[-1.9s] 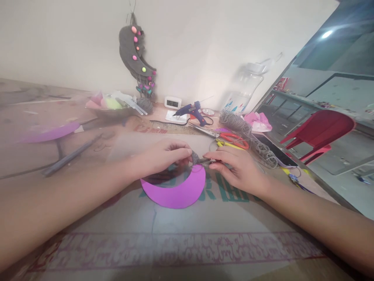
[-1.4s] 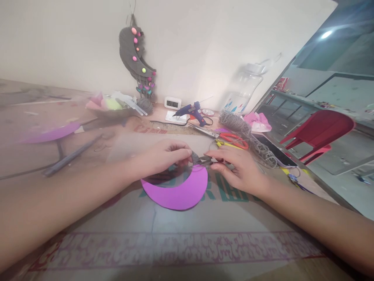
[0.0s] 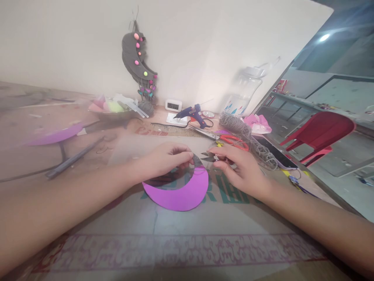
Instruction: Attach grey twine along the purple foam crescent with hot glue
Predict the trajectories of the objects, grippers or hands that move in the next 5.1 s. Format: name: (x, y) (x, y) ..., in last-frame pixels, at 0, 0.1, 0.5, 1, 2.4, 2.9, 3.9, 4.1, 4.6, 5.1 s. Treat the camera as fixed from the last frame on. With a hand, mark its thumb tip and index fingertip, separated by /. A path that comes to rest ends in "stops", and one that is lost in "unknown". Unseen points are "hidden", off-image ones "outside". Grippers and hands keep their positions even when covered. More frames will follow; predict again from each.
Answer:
small metal thread snips: (210, 157) (211, 158) (208, 163) (208, 164) (208, 163) (208, 162) (207, 165) (208, 165) (210, 162) (209, 160)

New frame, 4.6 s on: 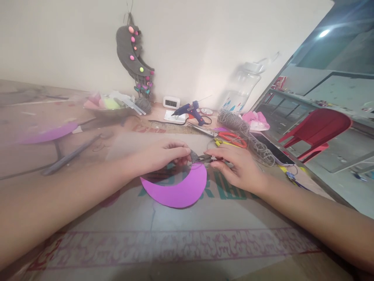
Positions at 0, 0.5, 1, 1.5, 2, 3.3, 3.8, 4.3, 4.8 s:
purple foam crescent: (187, 193) (186, 196) (185, 197) (185, 197) (185, 201) (188, 192) (191, 168) (191, 171) (193, 176)
small metal thread snips: (207, 158) (206, 157) (206, 159) (207, 158) (205, 160) (208, 134) (192, 121) hidden hidden
grey twine strand: (196, 163) (196, 166) (196, 166) (197, 167) (196, 169) (197, 163) (188, 136) (195, 143) (207, 144)
left hand: (193, 150)/(188, 165) (193, 153)/(188, 166) (193, 154)/(189, 167) (193, 155)/(189, 168) (193, 158)/(190, 170) (192, 151)/(190, 164) (182, 132)/(183, 146) (184, 132)/(181, 146) (186, 136)/(179, 148)
right hand: (212, 163)/(205, 156) (212, 161)/(205, 154) (210, 163)/(203, 156) (211, 162)/(204, 157) (209, 164)/(203, 158) (215, 141)/(209, 133) (196, 121)/(193, 130) (196, 147)/(202, 155) (215, 133)/(213, 153)

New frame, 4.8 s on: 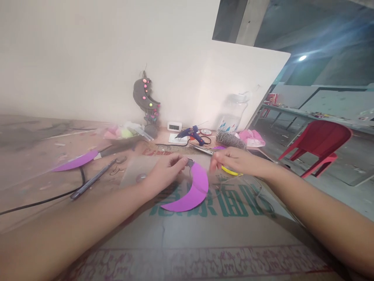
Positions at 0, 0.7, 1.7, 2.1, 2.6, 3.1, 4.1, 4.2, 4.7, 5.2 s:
purple foam crescent: (196, 194) (197, 202) (196, 197) (196, 198) (196, 193) (195, 195) stops
dark blue hot glue gun: (191, 133) (191, 133) (191, 133) (192, 128) (226, 143) (225, 169) stops
grey twine strand: (205, 166) (198, 171) (196, 188) stops
left hand: (188, 158)/(183, 169) (192, 164)/(188, 175) (189, 160)/(187, 170) (189, 160)/(189, 169) (187, 159)/(186, 169) stops
right hand: (211, 156)/(212, 172) (199, 163)/(203, 168) (198, 141)/(199, 137) (193, 138)/(196, 134) (218, 154)/(218, 155) (218, 176)/(219, 179) (216, 178)/(217, 171) stops

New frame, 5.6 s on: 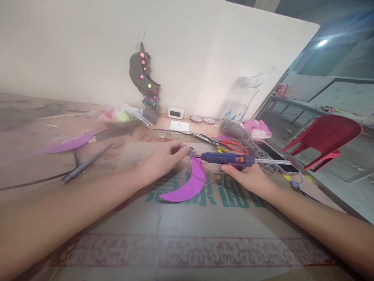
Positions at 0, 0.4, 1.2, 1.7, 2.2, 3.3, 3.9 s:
dark blue hot glue gun: (228, 159) (229, 158) (232, 152) (210, 116) (196, 120) stops
grey twine strand: (197, 177) (197, 177) (197, 177) (197, 177) (197, 177) (197, 177) (203, 162)
left hand: (190, 148)/(185, 158) (191, 148)/(185, 159) (191, 148)/(186, 159) (192, 149)/(188, 160) (192, 148)/(189, 158) (191, 149)/(188, 160) (194, 153)/(189, 165)
right hand: (219, 164)/(219, 163) (220, 163)/(220, 162) (223, 156)/(224, 160) (207, 123)/(207, 123) (198, 124)/(199, 125) (217, 156)/(211, 142) (206, 160)/(207, 162)

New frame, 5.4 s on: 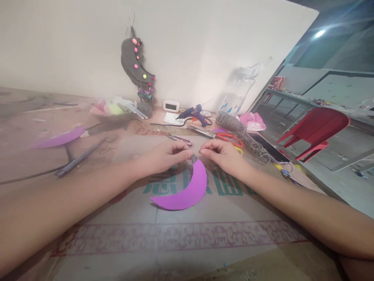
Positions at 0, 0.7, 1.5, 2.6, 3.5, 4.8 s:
purple foam crescent: (193, 193) (197, 175) (209, 140) (209, 136) (208, 136) (209, 145)
grey twine strand: (199, 154) (199, 144) hidden hidden hidden hidden
left hand: (194, 153)/(186, 164) (186, 139)/(184, 151) (179, 129)/(180, 142) (184, 137)/(182, 148) (184, 135)/(184, 144) (185, 138)/(187, 147)
right hand: (200, 151)/(200, 153) (202, 151)/(210, 162) (212, 144)/(216, 145) (214, 136)/(215, 143) (212, 138)/(212, 144) (193, 121)/(195, 119)

